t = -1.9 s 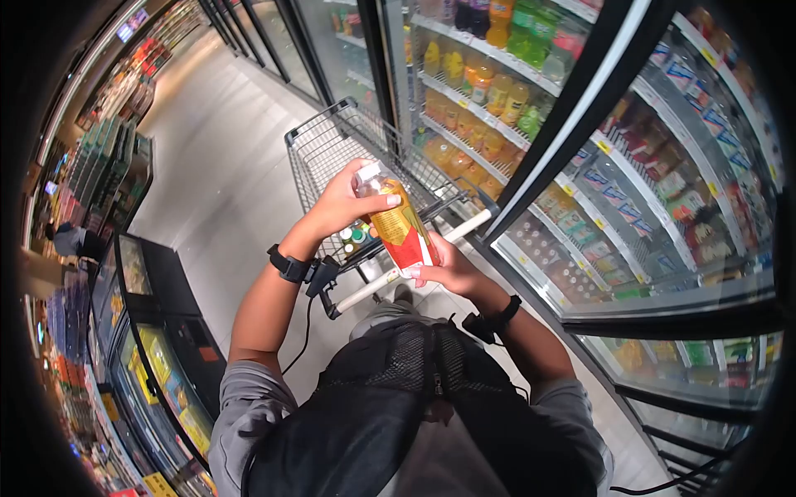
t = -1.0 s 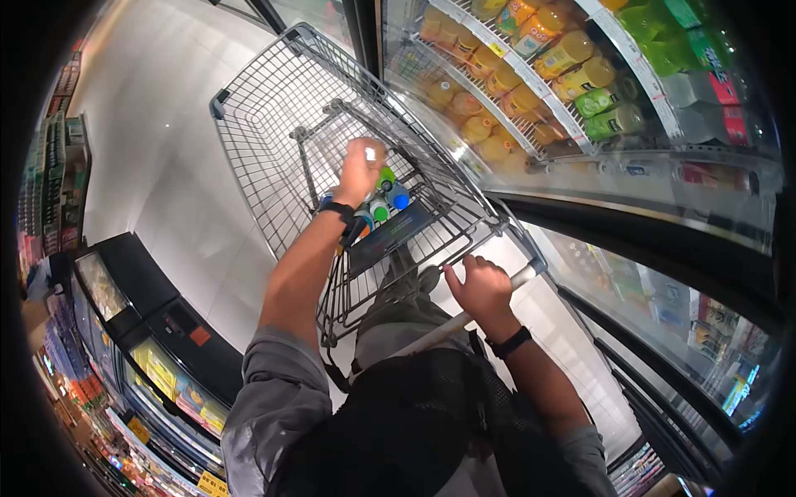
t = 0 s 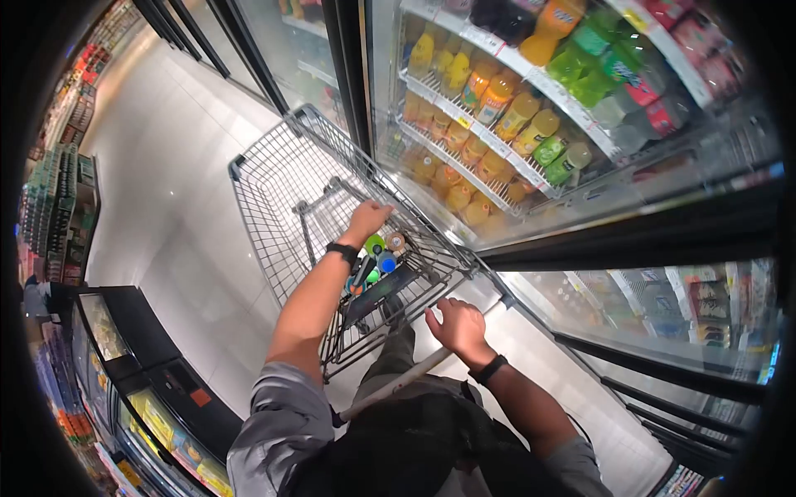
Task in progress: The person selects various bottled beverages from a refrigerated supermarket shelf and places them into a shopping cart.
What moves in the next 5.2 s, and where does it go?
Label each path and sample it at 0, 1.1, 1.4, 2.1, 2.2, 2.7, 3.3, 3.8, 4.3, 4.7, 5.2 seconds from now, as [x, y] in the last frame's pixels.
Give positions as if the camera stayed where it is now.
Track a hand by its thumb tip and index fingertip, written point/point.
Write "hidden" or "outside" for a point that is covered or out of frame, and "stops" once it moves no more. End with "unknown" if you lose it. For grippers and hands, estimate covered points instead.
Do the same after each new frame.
wire shopping cart: [348, 230] [383, 412] [355, 428] [257, 412] [262, 411] [281, 445] outside outside outside outside outside
left hand: [393, 211]/[377, 209] [374, 458]/[362, 447] [360, 468]/[348, 456] [250, 452]/[240, 436] [243, 445]/[232, 429] [227, 445]/[221, 435] [263, 487]/[253, 467] [304, 496]/[300, 474] outside/[403, 477] outside/[475, 482] outside/[538, 490]
right hand: [429, 314]/[444, 315] [447, 403]/[454, 396] [429, 416]/[437, 409] [305, 448]/[320, 447] [301, 450]/[315, 451] [281, 479]/[294, 477] outside outside outside outside outside

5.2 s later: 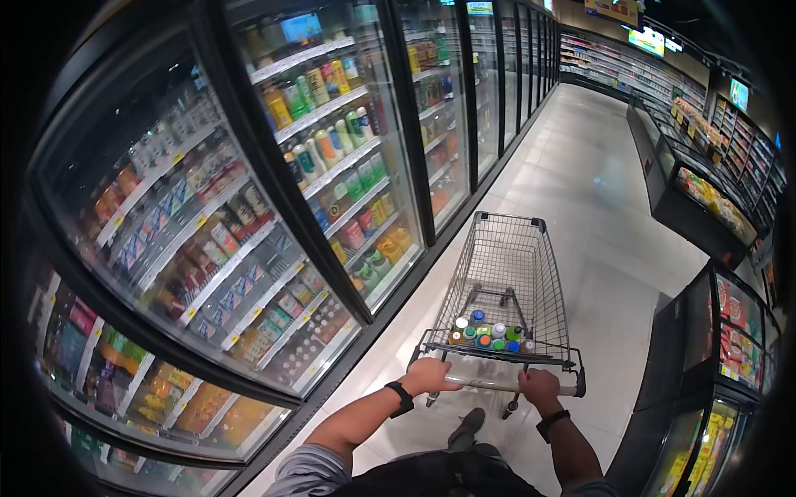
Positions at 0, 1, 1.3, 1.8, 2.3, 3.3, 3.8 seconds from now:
wire shopping cart: [501, 304] [527, 221] [529, 204] [535, 185] [544, 167] [550, 153] [551, 155]
left hand: [458, 388]/[440, 376] [493, 220]/[487, 217] [499, 193]/[493, 191] [514, 163]/[509, 162] [530, 146]/[524, 145] [531, 128]/[524, 119] [517, 174]/[508, 178]
right hand: [520, 373]/[529, 381] [543, 218]/[548, 228] [542, 191]/[548, 201] [551, 163]/[556, 171] [561, 143]/[566, 150] [561, 124]/[565, 131] [563, 136]/[569, 135]

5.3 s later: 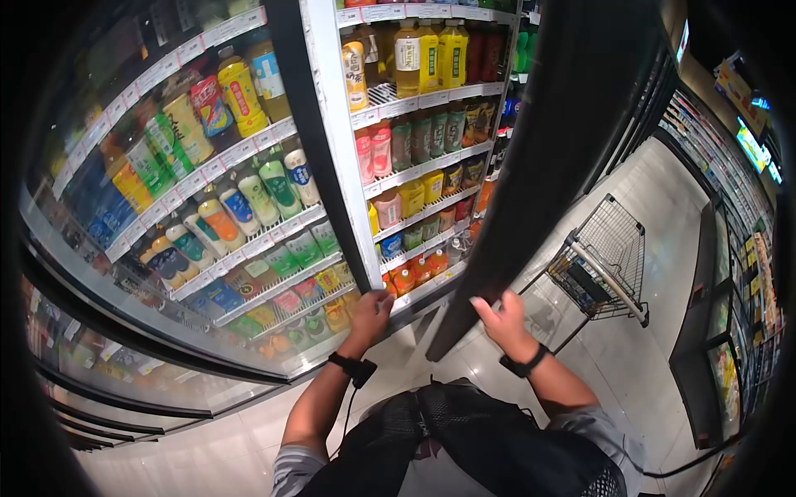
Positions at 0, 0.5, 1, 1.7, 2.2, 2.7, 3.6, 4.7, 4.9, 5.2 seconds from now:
green labeled tea bottle: [402, 144] [402, 144] [415, 134] [371, 293] [300, 376] [412, 303] [627, 205] [645, 181] [649, 186] [650, 194]
black-framed glass fridge door: [560, 168] [601, 207] [610, 217] [529, 170] [465, 133] [453, 122] stops
left hand: [392, 300]/[385, 297] [422, 126]/[402, 116] [434, 130]/[417, 117] [354, 270]/[353, 243] [228, 376]/[250, 355] [396, 266]/[412, 257] [649, 179]/[646, 188] [652, 149]/[660, 166] [658, 156]/[666, 174] [663, 159]/[666, 173]
right hand: [473, 299]/[482, 288] [596, 317]/[590, 315] [587, 328]/[589, 332] [471, 300]/[471, 291] [361, 234]/[374, 230] [454, 306]/[450, 275] [621, 225]/[642, 217] [649, 184]/[651, 181] [655, 191]/[656, 188] [656, 210]/[670, 199]

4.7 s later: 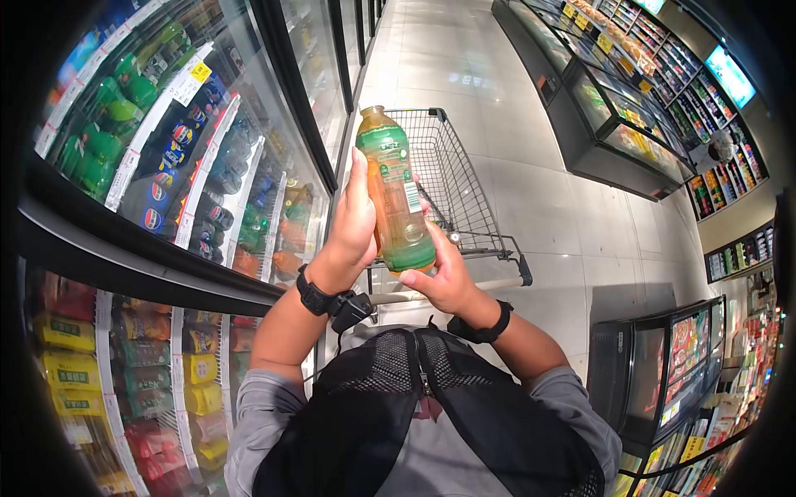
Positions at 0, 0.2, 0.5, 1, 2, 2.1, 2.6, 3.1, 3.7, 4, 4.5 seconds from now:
green labeled tea bottle: [394, 190] [425, 186] [453, 195] [514, 204] [552, 213] [553, 214] [564, 215] [559, 199] [570, 209] [567, 200] [520, 132]
left hand: [352, 152]/[405, 161] [382, 149]/[430, 161] [401, 137]/[430, 148] [468, 141]/[485, 149] [500, 152]/[524, 163] [495, 150]/[521, 162] [487, 163]/[513, 171] [516, 138]/[521, 150] [504, 137]/[544, 147] [530, 136]/[538, 135] [485, 95]/[509, 99]
right hand: [399, 278]/[403, 217] [424, 273]/[425, 216] [453, 265]/[476, 210] [488, 269]/[506, 224] [514, 275]/[542, 226] [515, 284]/[541, 228] [542, 251]/[580, 208] [519, 264]/[563, 227] [525, 288]/[549, 231] [512, 278]/[542, 225] [477, 222]/[512, 181]

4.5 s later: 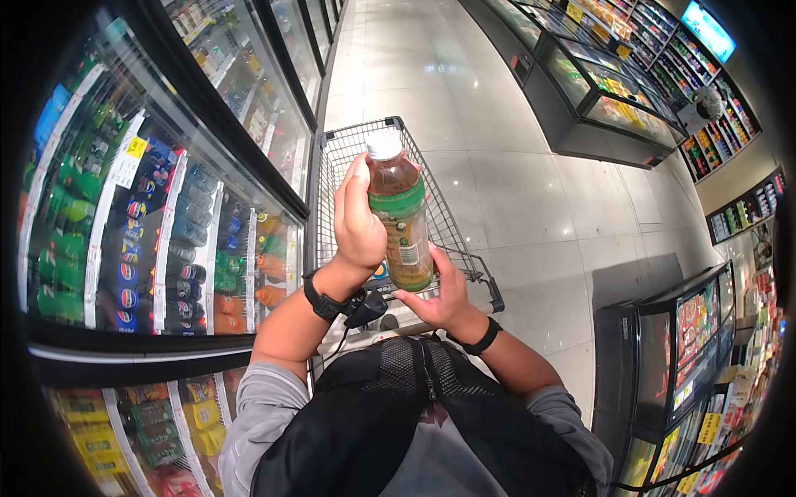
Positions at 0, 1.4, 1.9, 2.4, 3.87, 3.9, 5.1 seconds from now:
wire shopping cart: [398, 217] [381, 201] [389, 188] [386, 190] [389, 146] [391, 143] [378, 59]
green labeled tea bottle: [400, 214] [357, 173] [370, 207] [372, 219] [413, 121] stops
left hand: [356, 166]/[400, 153] [373, 160]/[366, 150] [382, 198]/[376, 192] [377, 218]/[377, 216] [367, 229]/[362, 227] [368, 225]/[363, 223] [354, 88]/[352, 89]
right hand: [395, 297]/[428, 247] [412, 266]/[422, 261] [422, 252]/[427, 252] [424, 257]/[429, 256] [433, 179]/[440, 183] [434, 176]/[441, 179] [406, 74]/[413, 78]

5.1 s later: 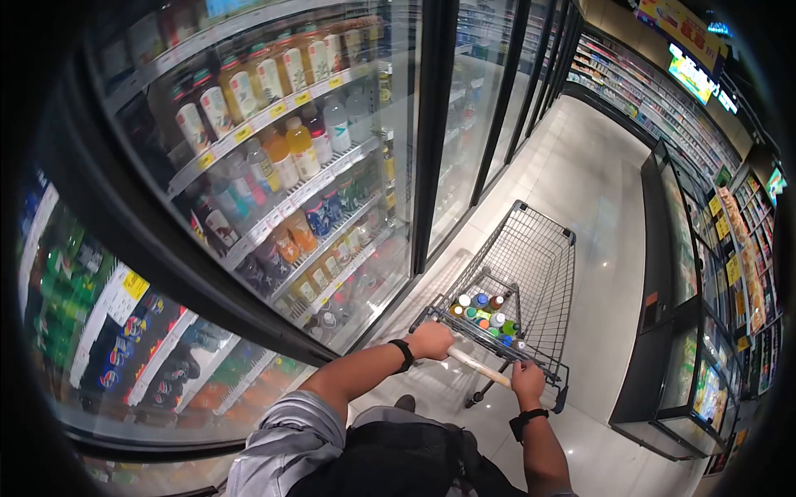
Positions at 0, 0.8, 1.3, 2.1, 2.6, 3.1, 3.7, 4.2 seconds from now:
wire shopping cart: [507, 292] [564, 221] [566, 187] [573, 138] [584, 128] [591, 123] [589, 111] [590, 106]
left hand: [442, 353]/[441, 348] [523, 275]/[519, 270] [532, 220]/[529, 217] [550, 160]/[548, 157] [567, 146]/[565, 144] [576, 136]/[574, 134] [579, 121]/[577, 120] [580, 115]/[579, 115]
right hand: [517, 362]/[521, 368] [578, 277]/[581, 284] [578, 228]/[580, 236] [587, 171]/[590, 177] [596, 155]/[599, 161] [602, 145]/[604, 151] [601, 133]/[604, 137] [603, 127]/[606, 132]

